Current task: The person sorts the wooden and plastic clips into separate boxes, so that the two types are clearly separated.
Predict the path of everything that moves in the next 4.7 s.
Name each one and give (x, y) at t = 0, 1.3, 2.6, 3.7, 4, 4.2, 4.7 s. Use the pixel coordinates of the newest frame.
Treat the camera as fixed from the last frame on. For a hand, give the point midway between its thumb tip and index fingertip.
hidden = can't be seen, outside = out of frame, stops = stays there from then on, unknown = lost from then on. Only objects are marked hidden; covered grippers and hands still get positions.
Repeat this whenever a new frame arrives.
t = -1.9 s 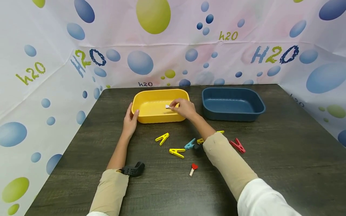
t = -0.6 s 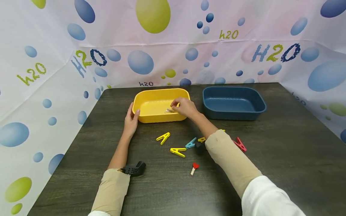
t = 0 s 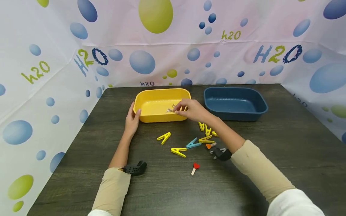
small wooden clip with red decoration: (195, 169) (194, 169) (193, 166) (193, 161) (192, 157) (190, 150) (186, 136)
right hand: (175, 113) (192, 173) (193, 168) (193, 163) (192, 158) (190, 152) (186, 137)

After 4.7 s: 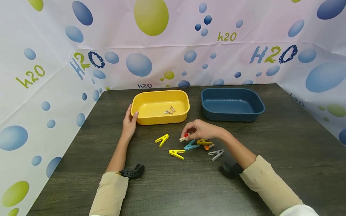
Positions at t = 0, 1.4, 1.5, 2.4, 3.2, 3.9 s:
small wooden clip with red decoration: (184, 137) (172, 107) stops
right hand: (184, 139) (171, 109) stops

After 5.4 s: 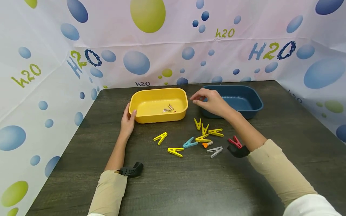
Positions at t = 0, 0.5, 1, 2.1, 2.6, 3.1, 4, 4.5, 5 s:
small wooden clip with orange decoration: (207, 145) (207, 145) (207, 145) (208, 145) (207, 139) (201, 126) (179, 108) (172, 103) (168, 105)
right hand: (192, 102) (206, 128) (209, 143) (210, 146) (210, 140) (203, 128) (182, 109) (174, 104) (170, 106)

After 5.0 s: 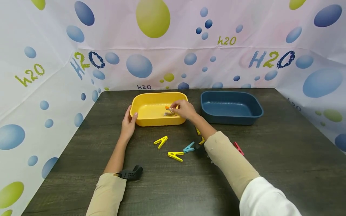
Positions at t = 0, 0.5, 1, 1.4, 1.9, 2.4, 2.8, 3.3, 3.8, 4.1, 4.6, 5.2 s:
right hand: (171, 109) (171, 110) (171, 110) (171, 111) (171, 111) (170, 111) (172, 108) (187, 102) (212, 116) (223, 122) (234, 119) (258, 106)

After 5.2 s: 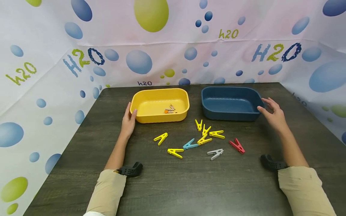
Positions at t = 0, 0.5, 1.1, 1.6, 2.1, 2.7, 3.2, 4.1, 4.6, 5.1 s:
yellow plastic clip: (161, 138) (161, 138) (161, 138) (163, 136) (167, 135) (182, 119) (197, 103) (217, 103) stops
left hand: (132, 105) (140, 114) (162, 140) (162, 137) (167, 136) (181, 119) (197, 103) (218, 103) stops

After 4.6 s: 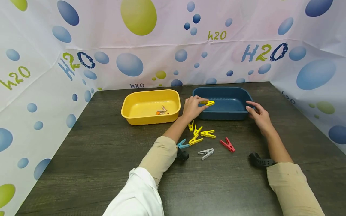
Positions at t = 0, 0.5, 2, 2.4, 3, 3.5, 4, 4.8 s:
yellow plastic clip: (167, 153) (167, 153) (167, 153) (167, 153) (167, 153) (166, 154) (166, 150) (175, 133)
left hand: (208, 104) (209, 103) (198, 112) (174, 134) (168, 153) (168, 156) (167, 152) (177, 135)

